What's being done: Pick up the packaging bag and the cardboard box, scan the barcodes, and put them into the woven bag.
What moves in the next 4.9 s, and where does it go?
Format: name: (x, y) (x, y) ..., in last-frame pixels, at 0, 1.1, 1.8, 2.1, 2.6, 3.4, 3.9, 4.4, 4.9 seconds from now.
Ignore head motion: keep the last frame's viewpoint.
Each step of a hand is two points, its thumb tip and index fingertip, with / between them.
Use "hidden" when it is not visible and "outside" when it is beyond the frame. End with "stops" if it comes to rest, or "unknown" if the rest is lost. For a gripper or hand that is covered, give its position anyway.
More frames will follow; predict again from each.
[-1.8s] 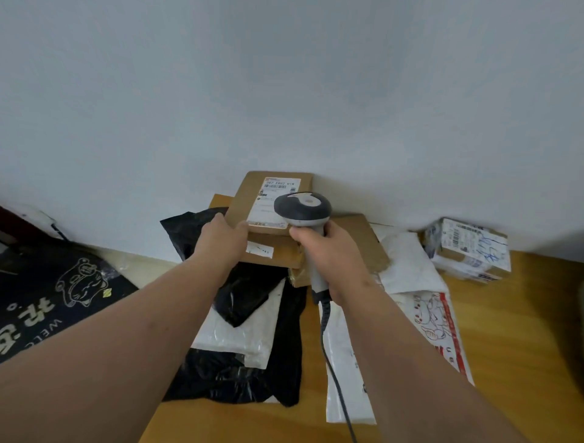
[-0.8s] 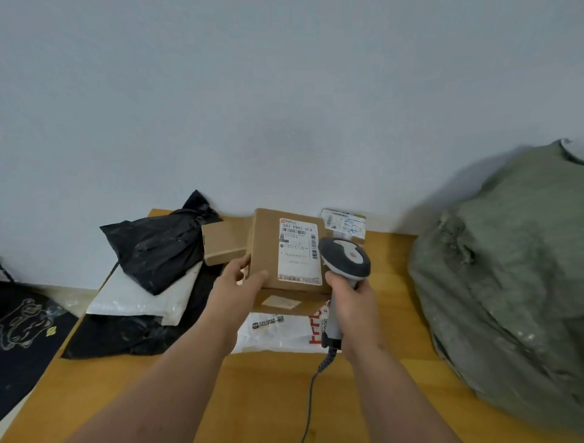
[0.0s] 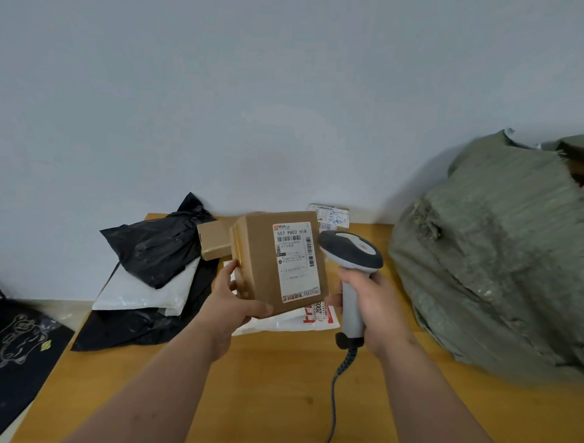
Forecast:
gray handheld barcode scanner: (351, 262) (325, 278) (521, 284) outside outside outside outside outside outside
large brown cardboard box: (279, 261) (262, 263) (429, 199) outside outside outside outside outside outside
left hand: (276, 316)/(241, 258) (255, 319)/(224, 253) (426, 263)/(376, 177) outside/(558, 128) outside outside outside outside outside
right hand: (335, 269)/(338, 273) (311, 289)/(310, 292) (503, 286)/(499, 284) outside outside outside outside outside outside

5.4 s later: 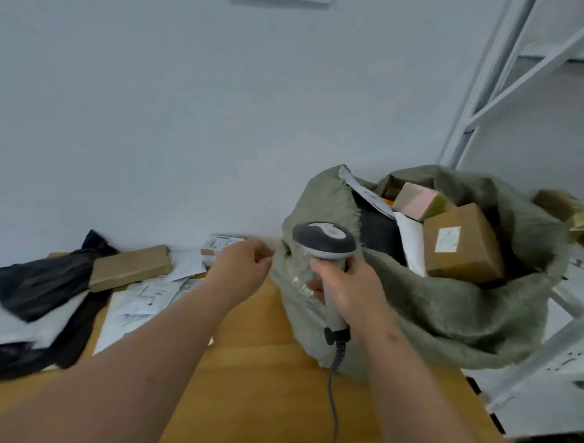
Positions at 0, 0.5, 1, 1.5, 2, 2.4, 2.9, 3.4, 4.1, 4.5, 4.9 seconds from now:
gray handheld barcode scanner: (327, 251) (188, 289) (213, 248) (227, 240) (232, 244) (217, 242) (191, 240) (176, 250) (210, 270) (197, 280) (163, 291)
small box with white and blue tape: (220, 248) (220, 248) (220, 248) (216, 254) (221, 257) (203, 251) (175, 258) (162, 262) (186, 271) (180, 278) (167, 283)
left hand: (269, 256)/(272, 254) (118, 317)/(122, 307) (153, 273)/(152, 267) (197, 250)/(201, 245) (200, 241)/(201, 237) (188, 234)/(179, 222) (143, 242)/(126, 216) (126, 281)/(100, 228) (174, 298)/(161, 274) (160, 305)/(148, 280) (134, 313)/(124, 289)
right hand: (310, 261)/(314, 264) (174, 299)/(179, 302) (203, 253)/(208, 254) (219, 244)/(221, 245) (221, 247)/(226, 244) (204, 245)/(211, 241) (180, 244)/(185, 241) (162, 253)/(168, 248) (192, 286)/(202, 303) (179, 301)/(190, 322) (140, 307)/(150, 339)

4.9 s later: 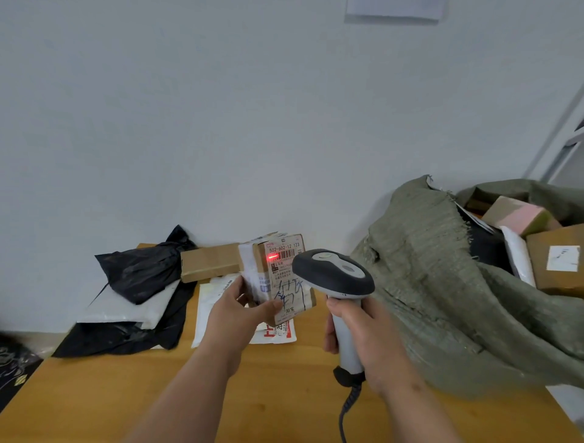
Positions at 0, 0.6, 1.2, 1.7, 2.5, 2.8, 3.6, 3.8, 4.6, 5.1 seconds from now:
gray handheld barcode scanner: (336, 286) (340, 297) (482, 260) outside (577, 243) (531, 246) (310, 260) (287, 256) (231, 251) (234, 257)
small box with white and blue tape: (276, 278) (281, 281) (387, 217) (489, 175) (479, 218) (516, 263) stops
left hand: (281, 303)/(268, 280) (285, 311)/(275, 288) (425, 255)/(383, 217) (500, 195)/(516, 138) (487, 235)/(509, 223) (461, 247)/(475, 240) (256, 282)/(256, 271) (232, 281)/(232, 271) (192, 273)/(195, 253) (195, 273)/(195, 257)
right hand: (321, 298)/(325, 327) (327, 310)/(327, 326) (465, 265)/(462, 271) (571, 228)/(567, 231) (557, 243)/(554, 243) (511, 247)/(507, 247) (298, 265)/(299, 273) (278, 263)/(279, 269) (224, 257)/(225, 259) (226, 261)/(228, 264)

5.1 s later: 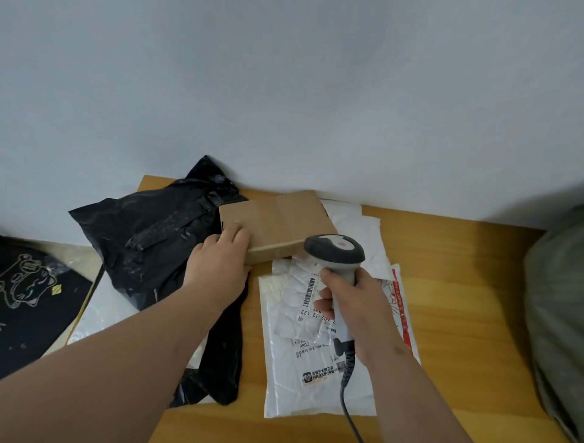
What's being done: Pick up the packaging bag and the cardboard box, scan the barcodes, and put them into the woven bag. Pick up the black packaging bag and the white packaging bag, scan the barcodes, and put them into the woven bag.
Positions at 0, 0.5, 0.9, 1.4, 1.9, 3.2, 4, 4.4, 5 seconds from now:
gray handheld barcode scanner: (336, 260) (427, 283) outside outside outside hidden hidden hidden outside
flat brown cardboard box: (276, 226) (321, 204) (356, 251) (399, 299) (397, 364) hidden outside stops
left hand: (251, 261)/(248, 229) (281, 248)/(279, 242) (334, 340)/(323, 313) (370, 420)/(365, 389) outside unknown
right hand: (321, 270)/(323, 273) (407, 296)/(404, 297) (563, 442)/(545, 442) outside outside unknown

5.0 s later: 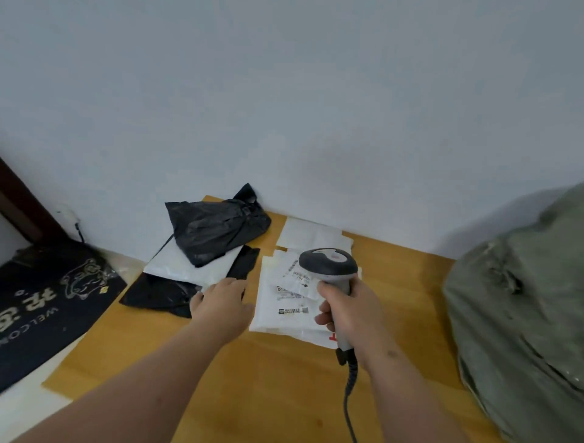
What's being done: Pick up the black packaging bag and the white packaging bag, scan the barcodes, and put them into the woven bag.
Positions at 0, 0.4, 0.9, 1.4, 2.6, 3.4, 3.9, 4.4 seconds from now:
gray handheld barcode scanner: (329, 271) (283, 246) (247, 235) (266, 232) (291, 273) (277, 268) (354, 274) outside
black plastic packaging bag: (217, 227) (217, 227) (217, 227) (239, 213) (270, 245) (267, 233) (325, 196) outside
left hand: (250, 298)/(246, 275) (220, 265)/(214, 247) (213, 256)/(213, 225) (218, 214)/(224, 217) (246, 225)/(253, 220) (245, 214)/(252, 210) (306, 183)/(323, 174) outside
right hand: (320, 286)/(321, 288) (275, 254)/(277, 260) (239, 241)/(242, 247) (256, 238)/(257, 243) (285, 295)/(282, 292) (270, 289)/(267, 283) (339, 292)/(340, 290) outside

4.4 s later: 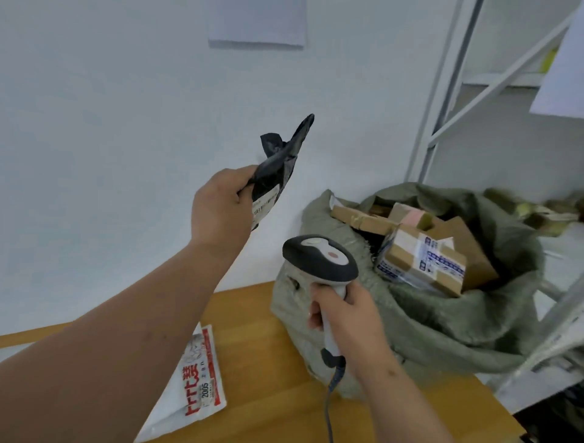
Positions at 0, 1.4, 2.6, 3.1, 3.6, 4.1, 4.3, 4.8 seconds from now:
gray handheld barcode scanner: (322, 269) (291, 308) (57, 377) (82, 365) (77, 363) (75, 361) (83, 356) (168, 352)
black plastic packaging bag: (276, 174) (328, 222) stops
white plastic packaging bag: (11, 352) (11, 352) (11, 352) outside outside outside outside outside
left hand: (243, 185)/(268, 168) (208, 301)/(208, 285) outside (40, 429)/(2, 413) outside outside outside (24, 341)/(39, 330)
right hand: (313, 286)/(312, 290) (283, 322)/(284, 331) (44, 397)/(49, 399) (72, 380)/(75, 382) (65, 378)/(68, 381) (59, 382)/(61, 389) (70, 377)/(71, 385) (167, 380)/(165, 378)

